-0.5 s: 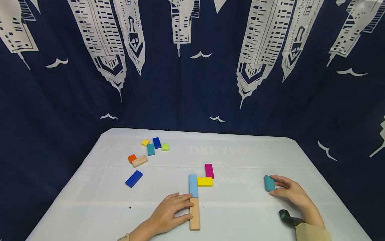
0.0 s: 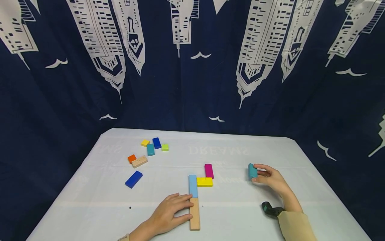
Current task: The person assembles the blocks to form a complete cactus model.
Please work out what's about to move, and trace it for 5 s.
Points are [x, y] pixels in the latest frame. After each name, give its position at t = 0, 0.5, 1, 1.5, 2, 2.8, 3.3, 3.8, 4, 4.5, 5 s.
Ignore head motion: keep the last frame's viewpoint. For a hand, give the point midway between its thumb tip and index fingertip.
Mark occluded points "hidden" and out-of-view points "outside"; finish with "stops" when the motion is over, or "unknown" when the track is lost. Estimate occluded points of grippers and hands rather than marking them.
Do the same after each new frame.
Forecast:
teal rectangular block: [253, 172] [229, 162] [214, 157] [209, 157] stops
right hand: [257, 171] [234, 162] [217, 159] [213, 158] [212, 158] [211, 158] [215, 158] [216, 159] [216, 161] [212, 174] [203, 198]

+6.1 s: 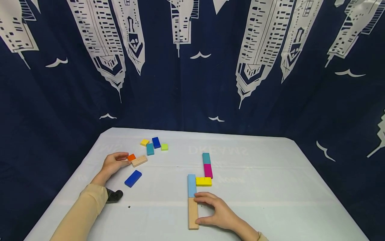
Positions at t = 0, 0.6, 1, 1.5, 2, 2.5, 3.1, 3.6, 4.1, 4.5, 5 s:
small orange square block: [131, 157] [130, 154] [144, 144] [175, 151] [188, 165] [190, 169] stops
left hand: [133, 158] [132, 154] [145, 144] [177, 149] [189, 163] [193, 168] [193, 168] [193, 169] [194, 169] [194, 169] [182, 159]

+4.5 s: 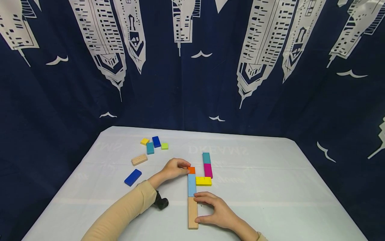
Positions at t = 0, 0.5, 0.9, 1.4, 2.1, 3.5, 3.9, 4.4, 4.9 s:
dark blue rectangular block: [133, 177] [133, 177] [133, 177] [133, 177] [134, 178] [161, 160] [176, 157] [189, 159] [190, 160]
left hand: [194, 169] [183, 159] [155, 157] [140, 169] [138, 176] [166, 158] [180, 155] [193, 157] [195, 158]

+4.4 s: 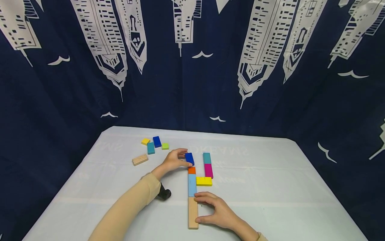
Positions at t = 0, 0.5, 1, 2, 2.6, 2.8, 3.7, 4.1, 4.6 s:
left hand: [194, 157] [196, 158] [195, 158] [195, 157] [177, 146] [168, 143] [154, 146] stops

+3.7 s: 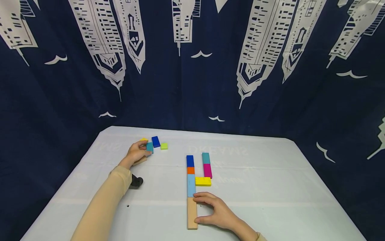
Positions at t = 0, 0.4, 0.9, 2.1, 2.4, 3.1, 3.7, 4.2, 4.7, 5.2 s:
teal rectangular block: [150, 147] [151, 148] [152, 150] [182, 146] [184, 147] [188, 148] stops
left hand: [153, 146] [154, 148] [155, 148] [186, 147] [188, 147] [192, 149] stops

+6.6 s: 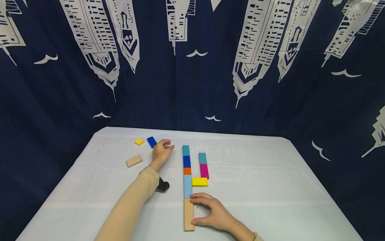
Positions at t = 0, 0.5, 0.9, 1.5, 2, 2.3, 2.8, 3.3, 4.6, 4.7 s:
small lime green square block: [161, 146] [161, 146] [161, 146] [177, 142] [185, 145] stops
left hand: [176, 144] [165, 145] [166, 146] [180, 143] [187, 144] stops

